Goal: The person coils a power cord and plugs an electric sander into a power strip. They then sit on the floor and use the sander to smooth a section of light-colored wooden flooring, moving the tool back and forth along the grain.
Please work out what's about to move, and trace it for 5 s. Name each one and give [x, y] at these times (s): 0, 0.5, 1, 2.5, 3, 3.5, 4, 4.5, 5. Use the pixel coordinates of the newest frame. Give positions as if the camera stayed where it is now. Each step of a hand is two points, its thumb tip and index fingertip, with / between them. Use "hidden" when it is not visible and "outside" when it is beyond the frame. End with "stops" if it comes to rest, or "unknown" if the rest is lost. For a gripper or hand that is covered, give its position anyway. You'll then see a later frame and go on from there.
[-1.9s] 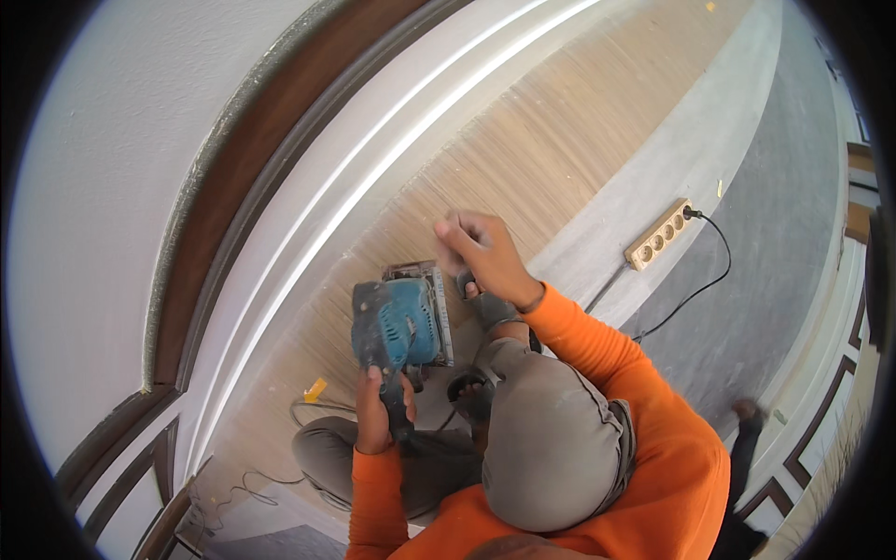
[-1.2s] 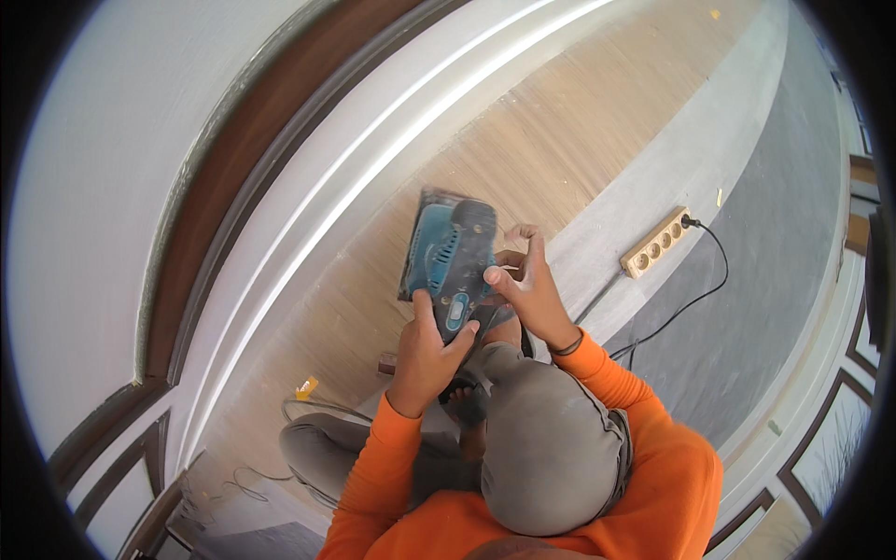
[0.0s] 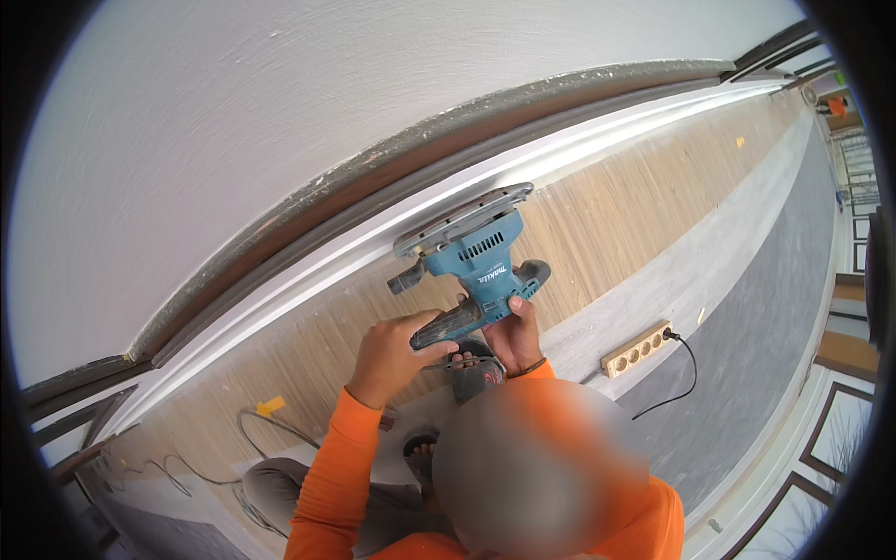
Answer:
teal electric sander: [476, 260] [462, 253] [452, 245] [379, 289] [346, 307] [447, 255] [455, 253] [417, 286] [413, 292]
left hand: [456, 349]/[439, 316] [447, 345]/[432, 316] [438, 343]/[428, 315] [366, 381]/[358, 351] [339, 396]/[330, 366] [430, 352]/[417, 320] [436, 351]/[420, 318] [392, 382]/[376, 345] [386, 386]/[369, 350]
right hand: [512, 298]/[498, 265] [501, 292]/[487, 263] [491, 290]/[481, 264] [418, 339]/[414, 298] [389, 348]/[385, 315] [500, 289]/[485, 265] [510, 288]/[495, 267] [467, 332]/[439, 287] [458, 341]/[426, 303]

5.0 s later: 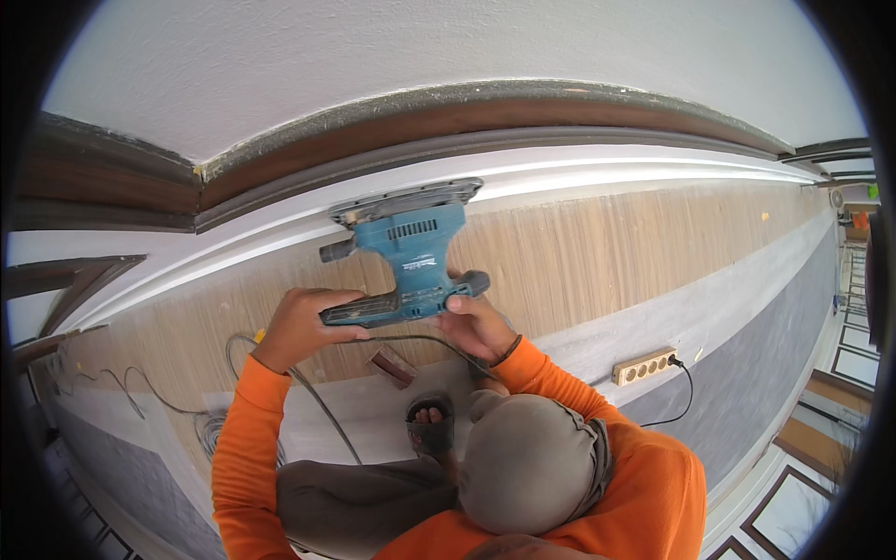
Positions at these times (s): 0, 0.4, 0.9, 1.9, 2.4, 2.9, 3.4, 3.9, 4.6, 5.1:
teal electric sander: [412, 246] [432, 236] [515, 215] [378, 250] [465, 228] [427, 236] [517, 209] [408, 239] [502, 212] [445, 270]
left hand: [366, 338]/[357, 300] [387, 328]/[380, 290] [470, 308]/[457, 270] [339, 338]/[333, 303] [413, 322]/[404, 286] [386, 330]/[381, 291] [478, 299]/[465, 265] [367, 332]/[363, 295] [463, 304]/[452, 268] [420, 347]/[407, 320]
right hand: [449, 301]/[425, 265] [477, 282]/[454, 253] [563, 259]/[532, 232] [425, 296]/[399, 266] [510, 269]/[479, 248] [469, 274]/[450, 256] [565, 242]/[531, 228] [447, 276]/[432, 256] [552, 252]/[522, 233] [485, 300]/[465, 286]

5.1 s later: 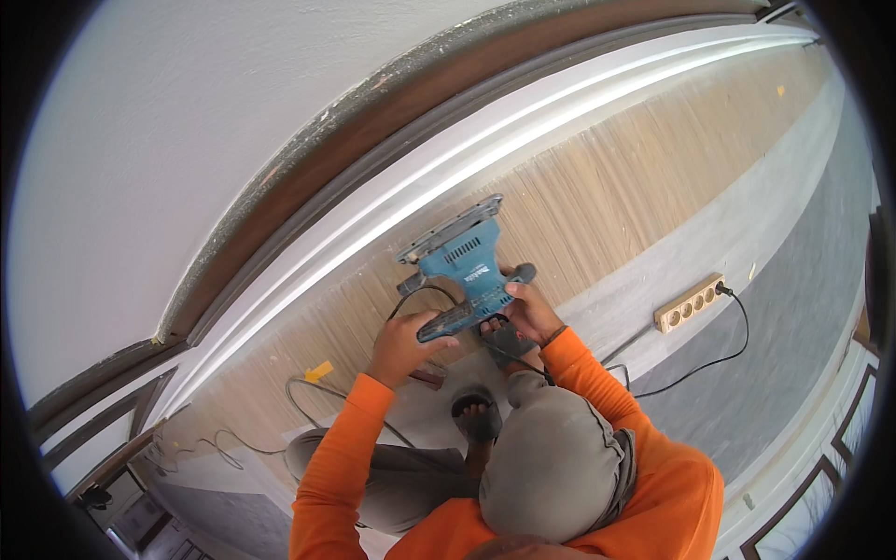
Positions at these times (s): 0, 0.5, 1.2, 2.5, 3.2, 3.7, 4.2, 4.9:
teal electric sander: [462, 260] [423, 259] [414, 270] [413, 278] [426, 260] [414, 274] [408, 280] [426, 268]
left hand: [455, 344]/[438, 318] [419, 336]/[404, 309] [416, 343]/[400, 321] [425, 348]/[410, 329] [428, 331]/[410, 308] [420, 343]/[402, 321] [421, 351]/[405, 330] [433, 335]/[417, 318]
right hand: [508, 283]/[488, 266] [464, 280]/[450, 260] [455, 287]/[441, 264] [453, 293]/[440, 269] [466, 275]/[456, 259] [452, 289]/[444, 271] [448, 295]/[441, 277] [462, 281]/[458, 266]

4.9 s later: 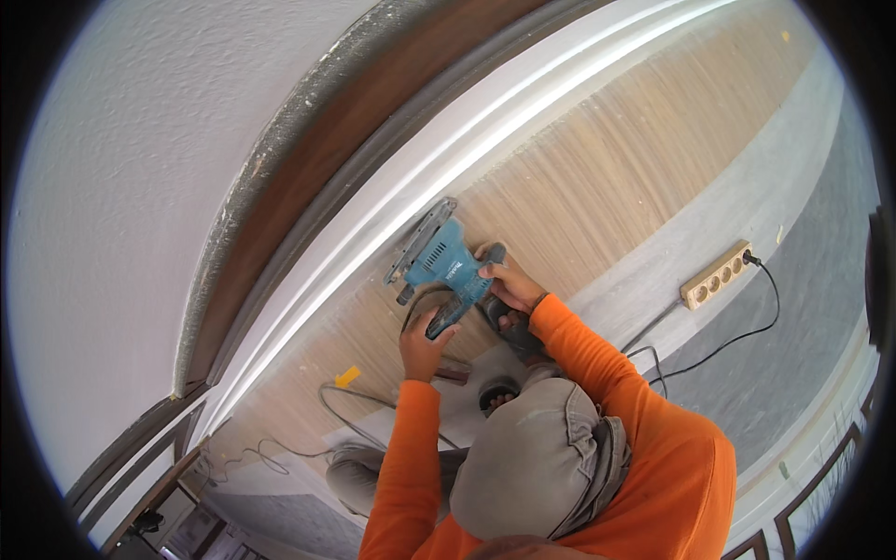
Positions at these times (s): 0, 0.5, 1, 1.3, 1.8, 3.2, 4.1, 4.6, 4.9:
teal electric sander: [442, 260] [443, 262] [444, 262] [443, 267] [441, 272] stops
left hand: [457, 328]/[439, 311] [459, 327]/[440, 311] [462, 326]/[443, 311] [466, 329]/[447, 313] [469, 332]/[450, 316] [461, 342]/[444, 325] stops

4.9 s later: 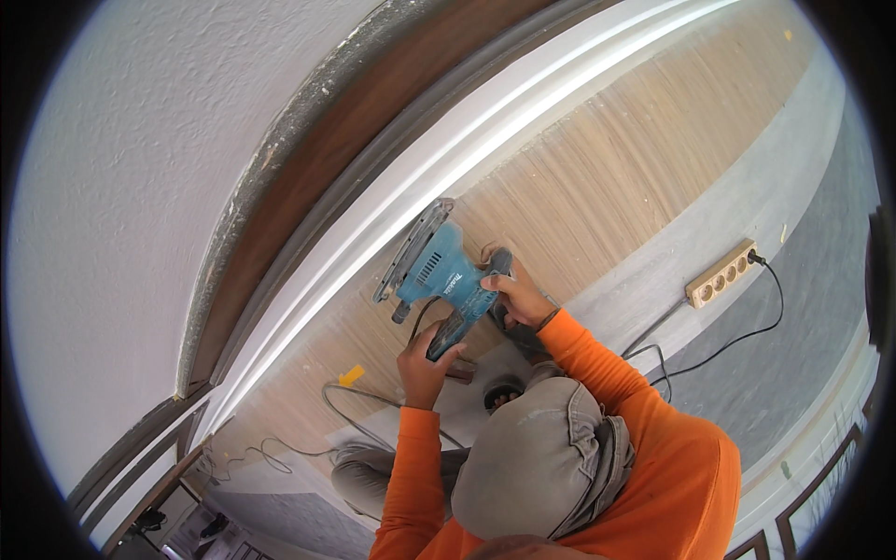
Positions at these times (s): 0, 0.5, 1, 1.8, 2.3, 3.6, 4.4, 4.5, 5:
left hand: [463, 347]/[442, 326] [460, 348]/[438, 326] [460, 352]/[438, 330] [462, 343]/[442, 324] [464, 335]/[447, 320] [469, 331]/[452, 316] stops
right hand: [484, 283]/[480, 260] [482, 283]/[481, 260] [479, 287]/[477, 265] [482, 281]/[479, 258] [482, 278]/[478, 256] [483, 272]/[480, 252] [483, 268]/[481, 249] stops

